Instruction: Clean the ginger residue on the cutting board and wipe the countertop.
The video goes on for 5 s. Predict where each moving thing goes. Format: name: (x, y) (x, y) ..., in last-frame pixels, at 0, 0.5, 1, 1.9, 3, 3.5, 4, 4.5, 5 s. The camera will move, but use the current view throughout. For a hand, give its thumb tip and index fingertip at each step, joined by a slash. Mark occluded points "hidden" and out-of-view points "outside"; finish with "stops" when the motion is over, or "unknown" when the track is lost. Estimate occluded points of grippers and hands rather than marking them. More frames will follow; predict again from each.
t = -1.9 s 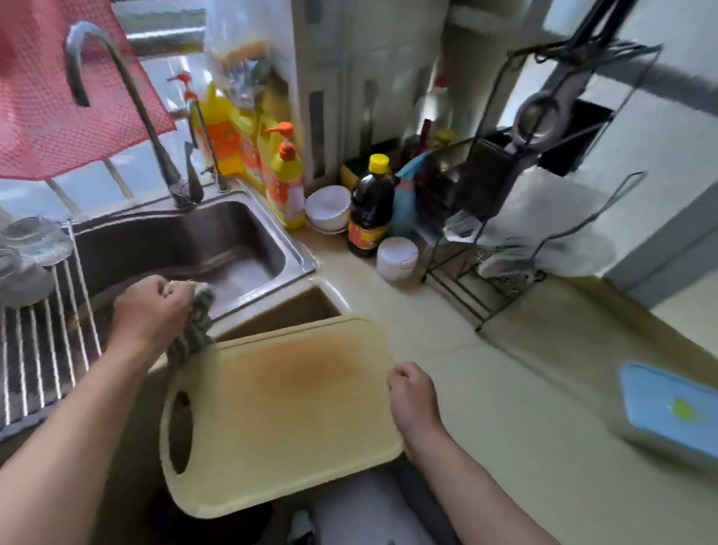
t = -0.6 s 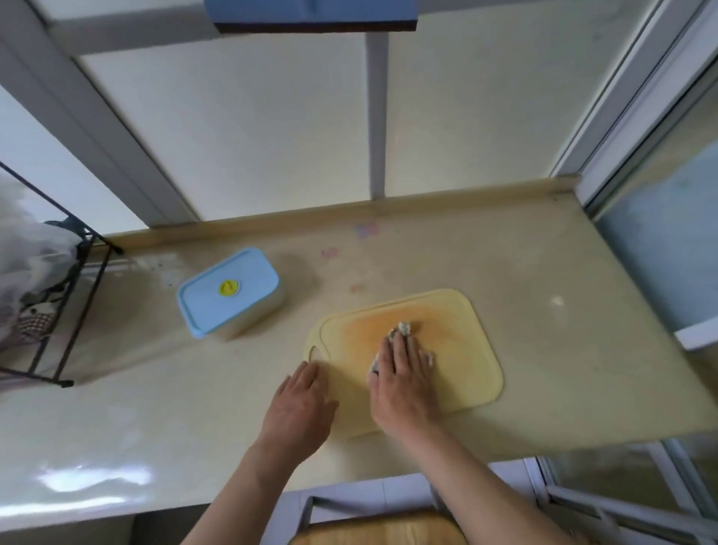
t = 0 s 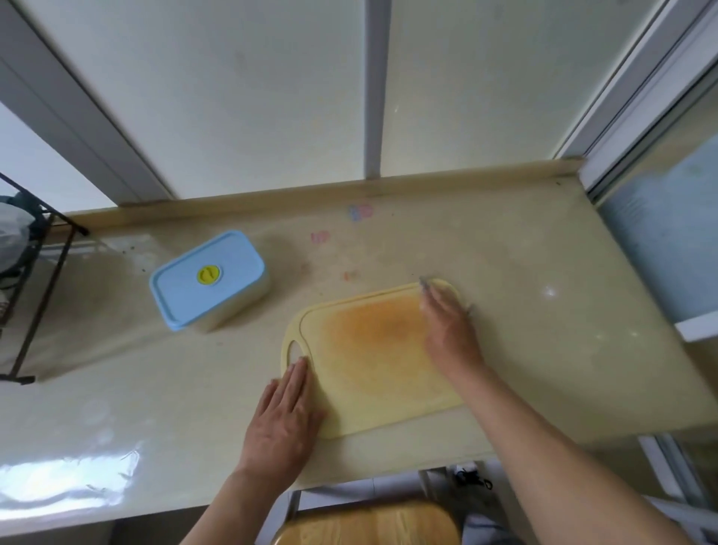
yellow plastic cutting board: (376, 360) (379, 355) (380, 357) (464, 239) stops
grey striped cleaning cloth: (440, 301) (440, 319) (467, 320) (515, 322) (289, 330) (453, 306) (180, 454) (552, 353) (257, 386)
left hand: (318, 399)/(301, 382) (315, 408)/(306, 366) (298, 349)/(298, 360) (392, 247)/(399, 247) (208, 275)/(224, 260) (218, 301)/(234, 287) (137, 371)/(163, 347) (233, 358)/(255, 341) (106, 435)/(126, 420)
right hand: (439, 320)/(426, 294) (455, 333)/(436, 317) (475, 340)/(465, 319) (503, 337)/(498, 315) (288, 346)/(271, 325) (450, 322)/(440, 308) (180, 491)/(162, 467) (543, 382)/(539, 360) (255, 435)/(248, 400)

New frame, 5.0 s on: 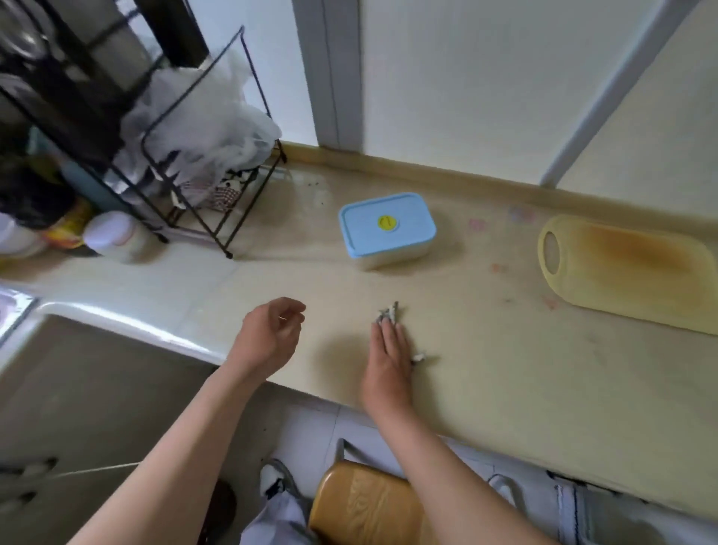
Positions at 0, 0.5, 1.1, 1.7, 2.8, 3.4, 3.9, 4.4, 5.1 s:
grey striped cleaning cloth: (394, 328) (246, 355) (272, 301) (307, 322) (271, 294) outside outside hidden hidden
left hand: (291, 315)/(305, 310) (190, 382)/(205, 365) (206, 341)/(220, 324) (323, 253)/(335, 245) (253, 297)/(255, 300) outside outside outside (587, 302)/(578, 269)
right hand: (380, 367)/(375, 338) (256, 373)/(242, 354) (289, 264)/(298, 258) (399, 243)/(394, 261) (303, 308)/(292, 284) outside outside (82, 327)/(110, 287) (629, 345)/(641, 313)

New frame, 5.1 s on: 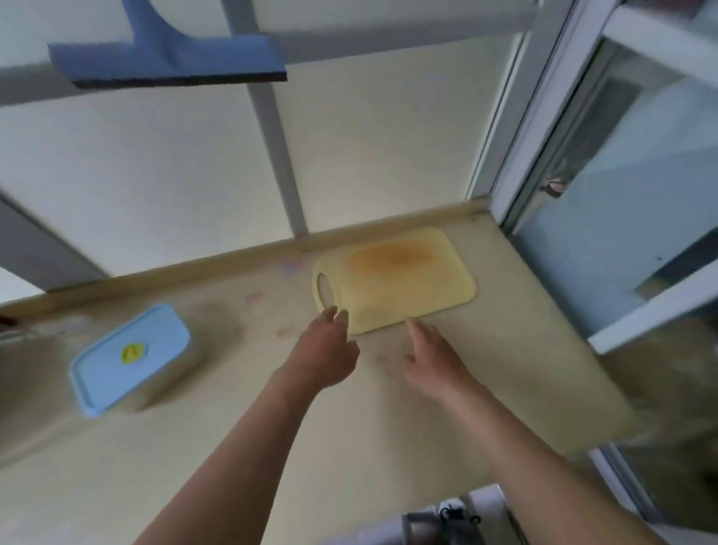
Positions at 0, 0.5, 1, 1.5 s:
yellow plastic cutting board: (395, 279) (394, 282) (321, 366) (286, 403)
left hand: (352, 337)/(341, 307) (366, 361)/(356, 323) (268, 475)/(266, 421) (223, 517)/(219, 469)
right hand: (406, 355)/(409, 317) (411, 350)/(407, 314) (333, 466)/(325, 411) (292, 522)/(289, 465)

